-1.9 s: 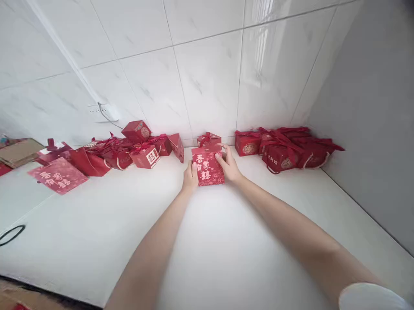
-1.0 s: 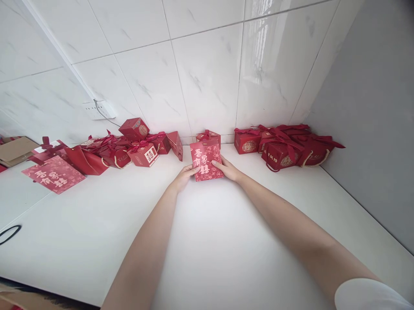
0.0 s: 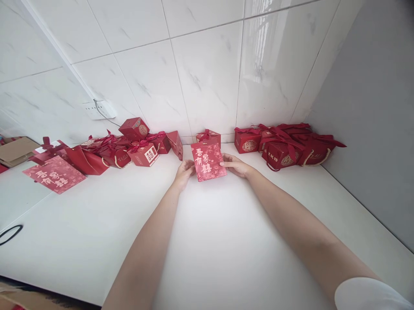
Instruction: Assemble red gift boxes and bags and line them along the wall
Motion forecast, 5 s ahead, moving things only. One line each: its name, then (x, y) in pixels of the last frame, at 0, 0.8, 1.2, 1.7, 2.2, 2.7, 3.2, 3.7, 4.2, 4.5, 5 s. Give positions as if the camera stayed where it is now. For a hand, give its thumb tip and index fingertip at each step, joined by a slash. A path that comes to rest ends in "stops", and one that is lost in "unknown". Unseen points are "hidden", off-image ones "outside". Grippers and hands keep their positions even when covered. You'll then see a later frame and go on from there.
left hand: (197, 164)/(195, 164) (207, 172)/(199, 153) unknown
right hand: (221, 163)/(215, 156) (215, 154)/(218, 159) (206, 169)/(214, 172) (210, 165)/(215, 172) (213, 165)/(218, 174) (213, 163)/(219, 173) (218, 154)/(218, 161) (215, 162)/(210, 165) (215, 158)/(210, 163) (215, 158)/(211, 163) (208, 168)/(215, 168)

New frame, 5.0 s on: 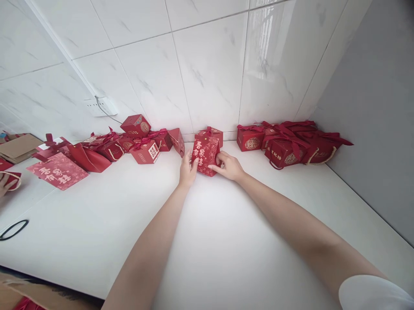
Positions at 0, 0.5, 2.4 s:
red floral triangular gift box: (206, 156) (204, 163) (198, 171)
left hand: (198, 159)/(191, 148) (200, 162)/(203, 152) (190, 155)/(199, 160)
right hand: (210, 166)/(217, 165) (209, 167)/(207, 152) (221, 165)/(210, 172)

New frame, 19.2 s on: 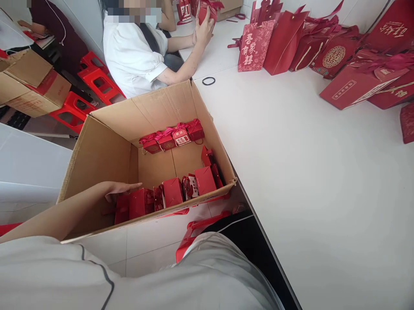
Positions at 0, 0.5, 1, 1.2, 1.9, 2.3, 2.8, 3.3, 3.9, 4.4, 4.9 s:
red floral triangular gift box: (408, 122) (408, 122) (408, 122) (408, 122) (408, 122) outside outside outside outside outside outside

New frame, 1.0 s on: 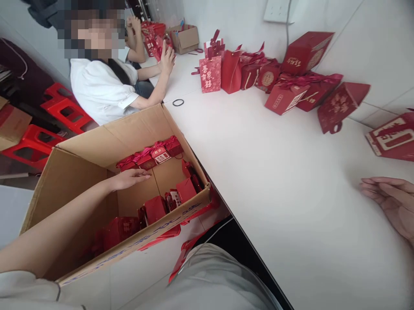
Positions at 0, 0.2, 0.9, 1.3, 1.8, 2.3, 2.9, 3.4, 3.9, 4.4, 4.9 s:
red floral triangular gift box: (341, 106) (341, 106) (341, 106) (355, 87) (378, 90) outside outside outside outside outside outside
left hand: (153, 177)/(154, 176) (200, 158)/(200, 156) unknown
right hand: (389, 184)/(378, 182) (374, 178)/(368, 177) (371, 169)/(362, 169) (365, 166)/(356, 164) (368, 165)/(360, 165) outside outside outside outside/(411, 163) outside outside

